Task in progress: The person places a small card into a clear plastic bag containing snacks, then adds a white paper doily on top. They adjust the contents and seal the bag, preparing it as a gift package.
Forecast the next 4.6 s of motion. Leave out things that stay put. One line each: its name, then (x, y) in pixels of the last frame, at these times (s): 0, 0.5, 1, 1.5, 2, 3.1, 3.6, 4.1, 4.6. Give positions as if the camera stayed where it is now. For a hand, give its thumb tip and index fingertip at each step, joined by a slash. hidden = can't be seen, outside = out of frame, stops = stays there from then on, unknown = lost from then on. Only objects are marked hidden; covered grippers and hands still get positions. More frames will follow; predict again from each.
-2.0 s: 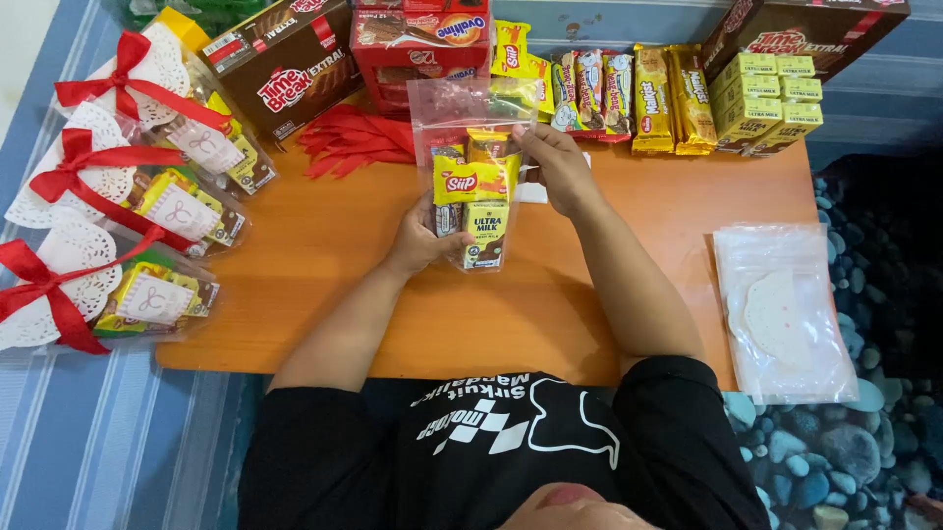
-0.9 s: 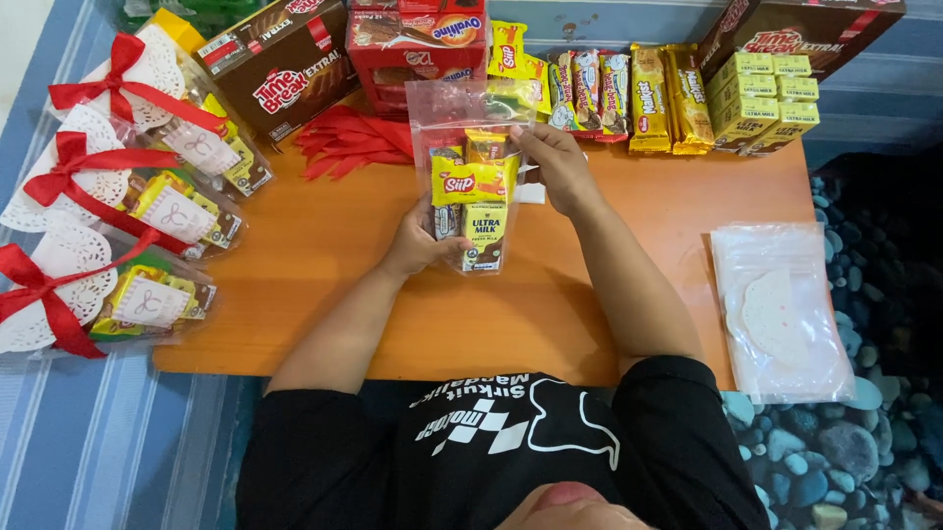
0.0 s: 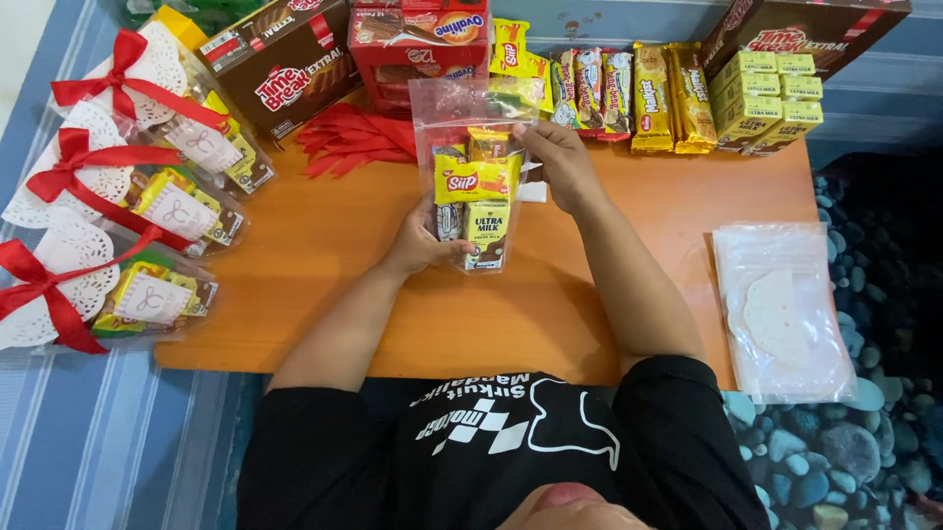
clear zip bag of snacks: (473, 175) (473, 176) (473, 177) (471, 177) (457, 188) (484, 209) stops
left hand: (474, 255)/(459, 194) (474, 256)/(459, 195) (475, 257)/(460, 195) (476, 254)/(463, 195) (469, 239)/(450, 198) (484, 254)/(475, 218) stops
right hand: (519, 126)/(509, 140) (520, 121)/(511, 141) (522, 120)/(515, 140) (521, 121)/(517, 145) (495, 141)/(487, 130) (507, 173)/(521, 109) stops

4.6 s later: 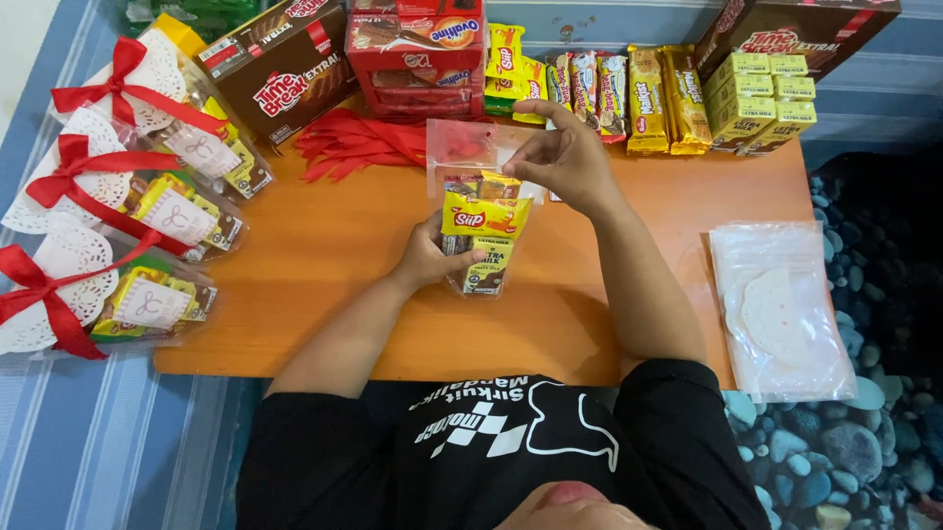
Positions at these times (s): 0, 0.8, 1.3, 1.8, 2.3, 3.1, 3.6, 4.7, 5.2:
right hand: (504, 171)/(514, 112) (503, 169)/(514, 109) (502, 167)/(516, 107) (502, 164)/(520, 103) (502, 164)/(522, 99) (498, 157)/(518, 98) (500, 150)/(519, 107) stops

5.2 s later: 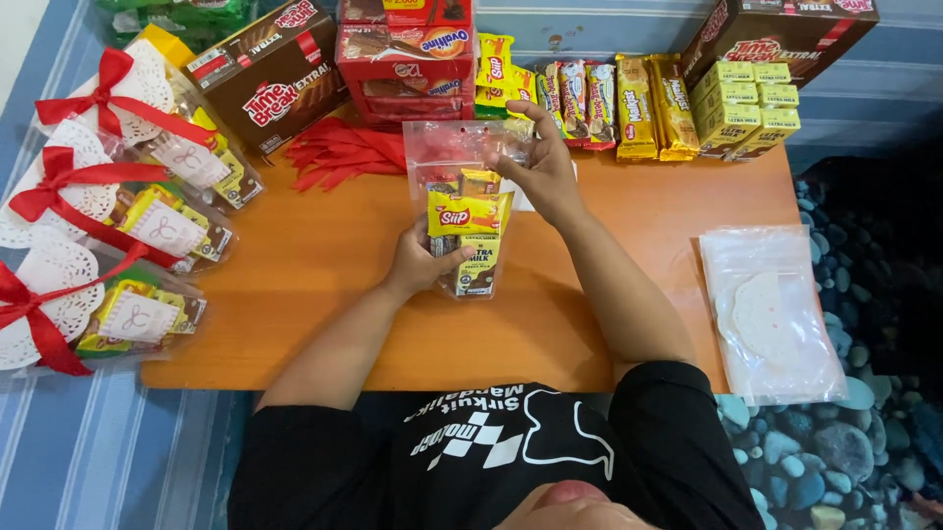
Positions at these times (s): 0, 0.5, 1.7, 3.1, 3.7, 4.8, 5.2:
clear zip bag of snacks: (466, 209) (405, 165) (419, 176) (422, 189) stops
left hand: (471, 250)/(460, 221) (437, 210)/(406, 188) (424, 206)/(398, 174) (398, 194)/(383, 191) (418, 180)/(412, 175) stops
right hand: (490, 157)/(506, 110) (474, 175)/(481, 124) (457, 211)/(461, 159) (463, 142)/(459, 145) (438, 167)/(438, 167) (441, 156)/(447, 170) (439, 155)/(442, 166)

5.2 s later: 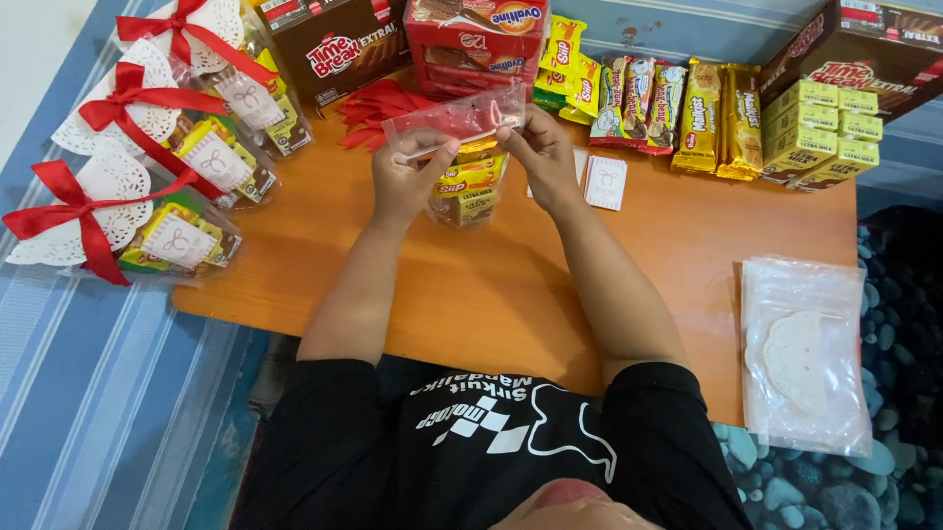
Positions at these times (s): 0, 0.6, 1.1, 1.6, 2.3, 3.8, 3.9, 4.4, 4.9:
small pink card with bow drawing: (606, 183) (606, 183) (606, 183) (611, 183) (615, 173) (545, 211) (545, 211) (544, 208) (545, 202)
left hand: (463, 148)/(455, 145) (452, 155)/(449, 135) (411, 149)/(379, 106) (542, 261)/(540, 257) (538, 224)/(547, 227) (535, 214)/(533, 221) stops
right hand: (492, 129)/(493, 141) (503, 135)/(496, 119) (640, 80)/(641, 77) (605, 215)/(613, 185) (604, 185)/(607, 190) (557, 193)/(565, 187) (558, 190)/(566, 186) (604, 162)/(605, 165) (580, 195)/(581, 188)

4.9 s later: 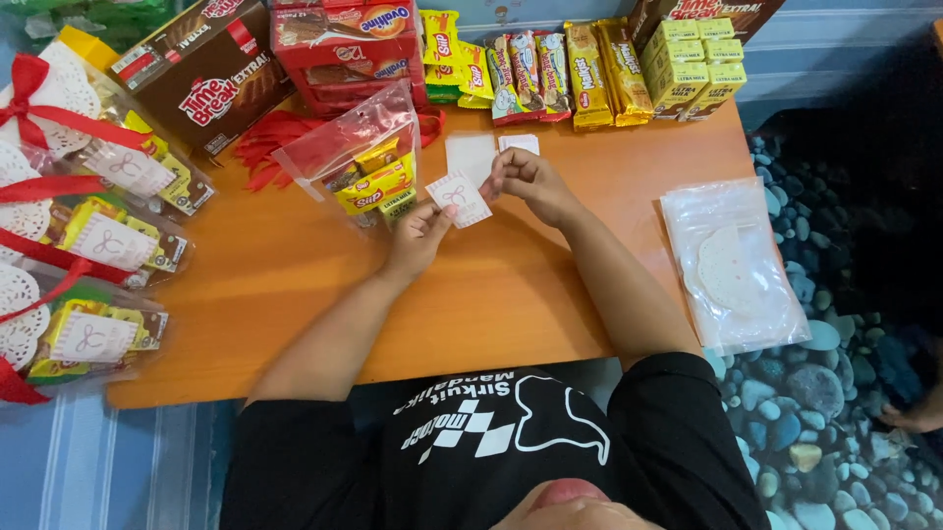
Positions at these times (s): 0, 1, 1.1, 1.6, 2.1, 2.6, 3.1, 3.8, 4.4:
small pink card with bow drawing: (458, 199) (479, 191) (485, 181) (485, 140) (478, 167) (477, 181) (466, 200) (464, 221) (462, 226)
left hand: (457, 208)/(460, 222) (447, 205)/(447, 191) (448, 208)/(446, 194) (458, 218)/(439, 180) (461, 223)/(439, 181) (460, 221)/(438, 180) (457, 216)/(441, 182) (451, 212)/(435, 177) (450, 212)/(432, 177)
right hand: (492, 181)/(492, 175) (485, 185)/(492, 159) (492, 178)/(498, 156) (500, 140)/(507, 120) (494, 167)/(496, 140) (487, 178)/(488, 155) (473, 194)/(462, 163) (460, 210)/(458, 192) (460, 210)/(458, 199)

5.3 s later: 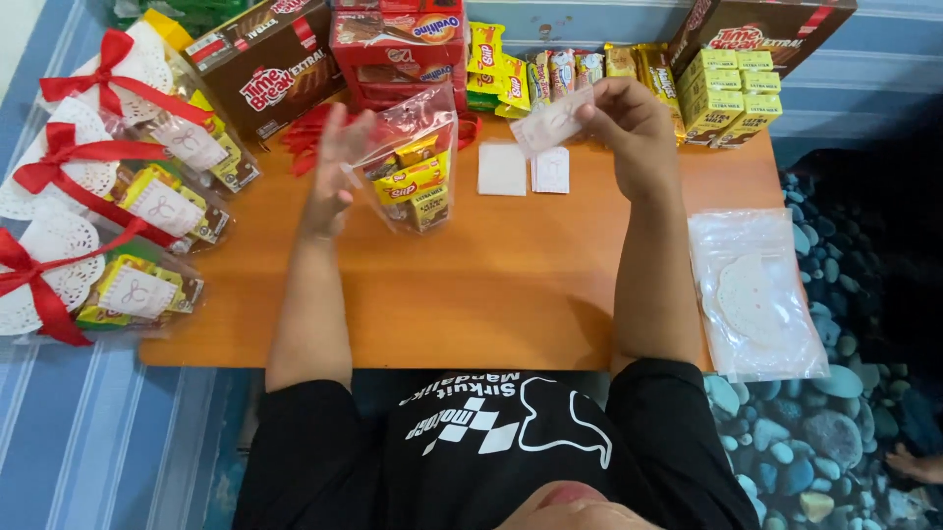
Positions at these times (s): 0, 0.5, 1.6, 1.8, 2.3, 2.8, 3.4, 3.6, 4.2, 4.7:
clear zip bag of snacks: (404, 163) (405, 161) (430, 185) (426, 181) (427, 179) (425, 178) (433, 186) (435, 187) (425, 185) (423, 184)
small pink card with bow drawing: (551, 124) (464, 155) (462, 205) (459, 206) (441, 225) (437, 230) (504, 118) (472, 47) (403, 71) (408, 45)
left hand: (348, 196)/(344, 107) (391, 167)/(390, 143) (412, 186)/(418, 165) (411, 173)/(390, 128) (402, 176)/(403, 133) (388, 168)/(399, 133) (396, 159)/(408, 139) (401, 163)/(411, 139) (397, 160)/(380, 127) (404, 132)/(393, 103)
right hand: (584, 108)/(590, 101) (480, 142)/(481, 136) (479, 183)/(476, 171) (478, 186)/(475, 176) (453, 208)/(449, 200) (450, 212)/(445, 205) (523, 114)/(523, 119) (505, 39)/(517, 38) (434, 54)/(442, 50) (440, 37)/(447, 33)

